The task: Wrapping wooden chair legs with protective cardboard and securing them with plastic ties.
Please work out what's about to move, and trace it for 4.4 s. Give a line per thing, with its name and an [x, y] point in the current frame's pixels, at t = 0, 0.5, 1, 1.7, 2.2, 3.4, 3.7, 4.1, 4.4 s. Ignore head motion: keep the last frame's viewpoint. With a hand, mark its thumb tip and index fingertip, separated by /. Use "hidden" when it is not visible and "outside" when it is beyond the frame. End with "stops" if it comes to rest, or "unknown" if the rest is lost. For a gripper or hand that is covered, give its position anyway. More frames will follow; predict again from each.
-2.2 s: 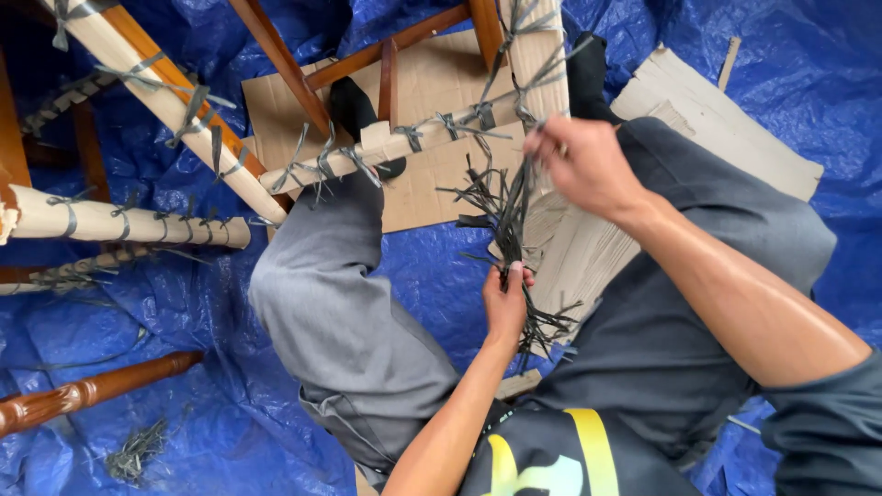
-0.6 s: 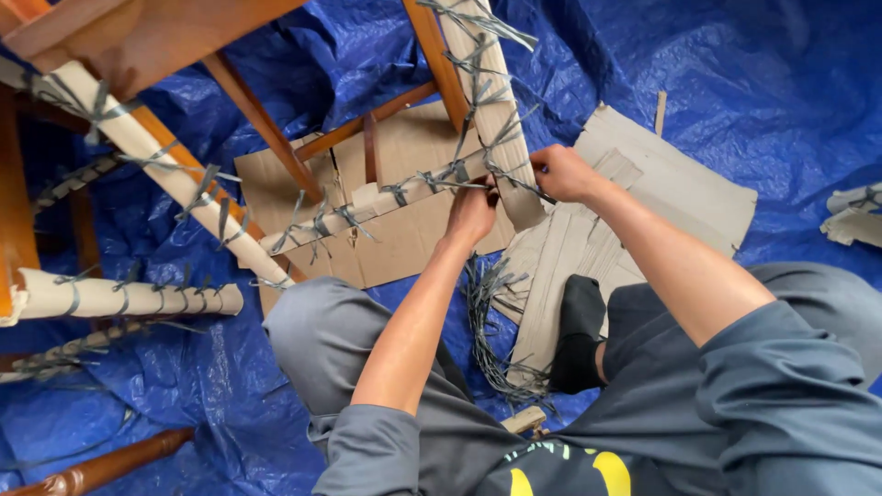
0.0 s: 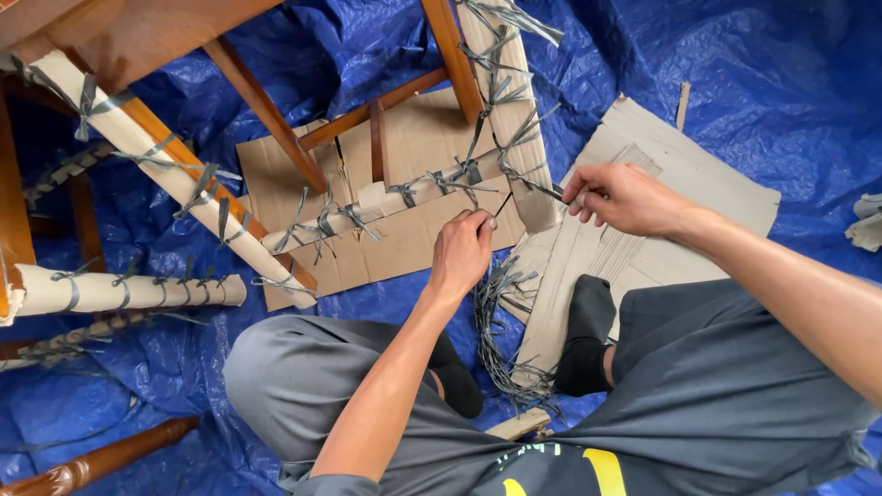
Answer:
short gray plastic tie: [531, 190] [520, 189] [511, 202] [515, 200] [516, 198] [516, 193] stops
left hand: [488, 221]/[491, 222] [486, 222]/[485, 223] [513, 232]/[510, 234] [497, 195]/[508, 189] [512, 198]/[508, 215] [483, 190]/[482, 182] [476, 186]/[478, 184] [471, 184]/[475, 186] [491, 185]/[486, 191]
right hand: [587, 197]/[573, 201] [560, 212]/[551, 204] [533, 210]/[521, 200] [526, 222]/[513, 212] [524, 219]/[530, 208] [534, 206]/[546, 202] [536, 204]/[546, 201] [535, 209]/[544, 203] [534, 213]/[543, 206]

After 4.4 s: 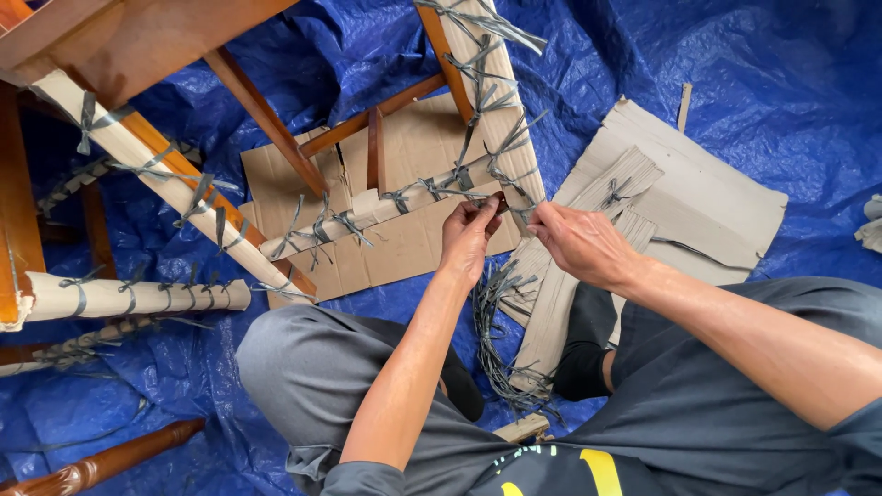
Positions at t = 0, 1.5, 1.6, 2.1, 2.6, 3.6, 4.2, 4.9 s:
left hand: [491, 201]/[486, 206] [500, 212]/[497, 214] [499, 211]/[495, 213] [503, 227]/[500, 207] [506, 221]/[501, 217] [496, 216]/[495, 213] [515, 224]/[506, 227] [508, 222]/[503, 216]
right hand: [533, 231]/[542, 224] [547, 227]/[554, 224] [546, 228]/[554, 225] [510, 224]/[519, 217] [519, 226]/[520, 217] [531, 224]/[522, 217] [520, 210]/[517, 203] [525, 210]/[520, 209]

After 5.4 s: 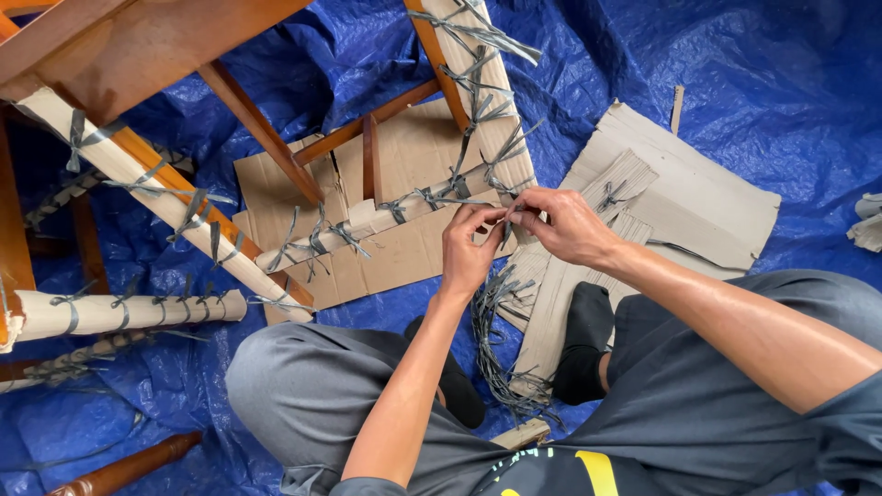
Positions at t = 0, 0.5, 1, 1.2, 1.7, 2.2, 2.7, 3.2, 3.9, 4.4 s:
short gray plastic tie: [506, 215] [504, 214] [504, 209] [503, 212] [506, 214] [509, 215] [505, 215] [507, 212] [527, 225] [527, 225]
left hand: [503, 221]/[506, 207] [508, 222]/[505, 213] [503, 213]/[501, 215] [502, 208]/[501, 218] [503, 207]/[504, 219] [506, 208]/[506, 218] [506, 212]/[509, 214] [489, 204]/[494, 210] [482, 296]/[477, 292] [451, 259]/[449, 254]
right hand: [514, 216]/[512, 213] [516, 225]/[517, 218] [520, 224]/[525, 218] [523, 224]/[523, 220] [526, 222]/[525, 219] [526, 224]/[525, 220] [524, 228]/[523, 225] [538, 221]/[536, 214] [579, 217]/[586, 206] [553, 218]/[557, 197]

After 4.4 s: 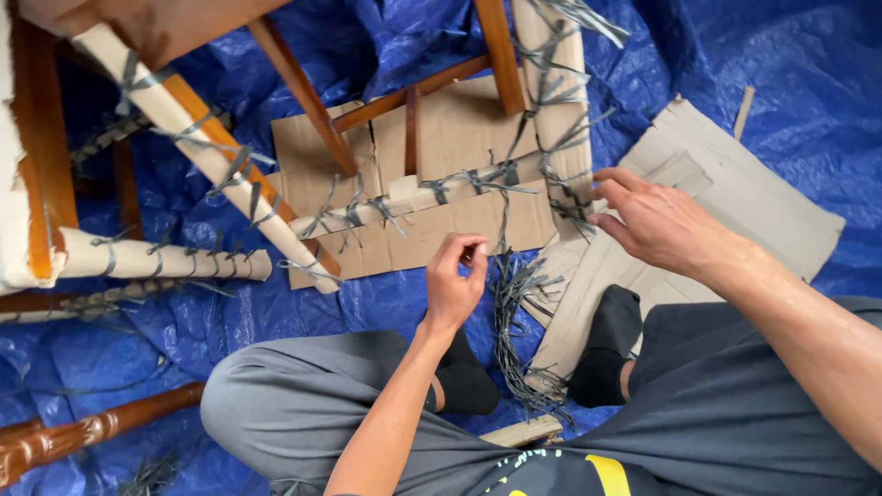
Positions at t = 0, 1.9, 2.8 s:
wooden chair with cardboard-wrapped legs: [317, 76] [366, 92] [379, 135]
left hand: [478, 250]/[477, 244] [248, 274]/[268, 261] outside
right hand: [592, 220]/[599, 198] [399, 37]/outside [549, 23]/[565, 19]

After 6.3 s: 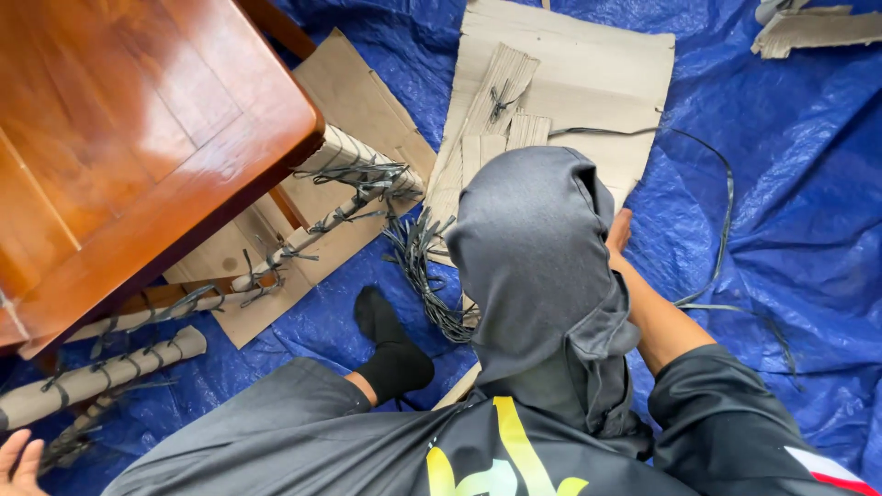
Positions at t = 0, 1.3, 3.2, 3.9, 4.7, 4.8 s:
large cardboard sheet: [572, 117] [566, 153] hidden [253, 87] [172, 128] [172, 130]
left hand: [9, 450]/[12, 432] [80, 448]/[73, 443] [85, 410]/[71, 403] [233, 296]/[233, 267] [134, 377]/[139, 351] [143, 368]/[144, 349]
right hand: [612, 200]/[637, 190] [599, 177]/[617, 169] unknown

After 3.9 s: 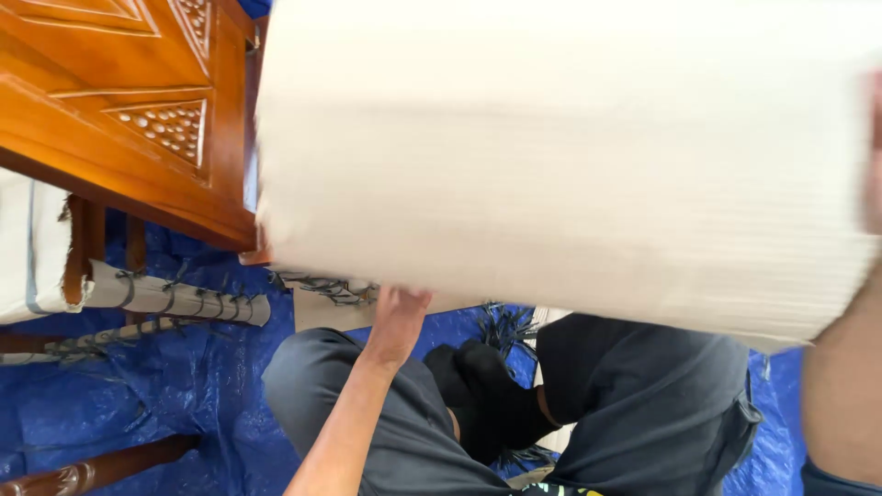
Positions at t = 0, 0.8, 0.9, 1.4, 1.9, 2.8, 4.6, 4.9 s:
large cardboard sheet: [558, 152] [446, 144] [443, 145] [430, 133] [439, 125] [421, 107] [470, 131] [470, 131]
left hand: [423, 281]/[425, 258] [318, 305]/[323, 286] [327, 301]/[329, 286] [328, 294]/[329, 287] [322, 280]/[318, 274] [353, 257]/[315, 224] [343, 337]/[309, 322] [363, 363]/[339, 341]
right hand: [795, 80]/[715, 73] [594, 117]/[599, 109] [599, 146]/[606, 129] [587, 130]/[595, 116] [618, 154]/[615, 164] [569, 219]/[590, 145] outside outside

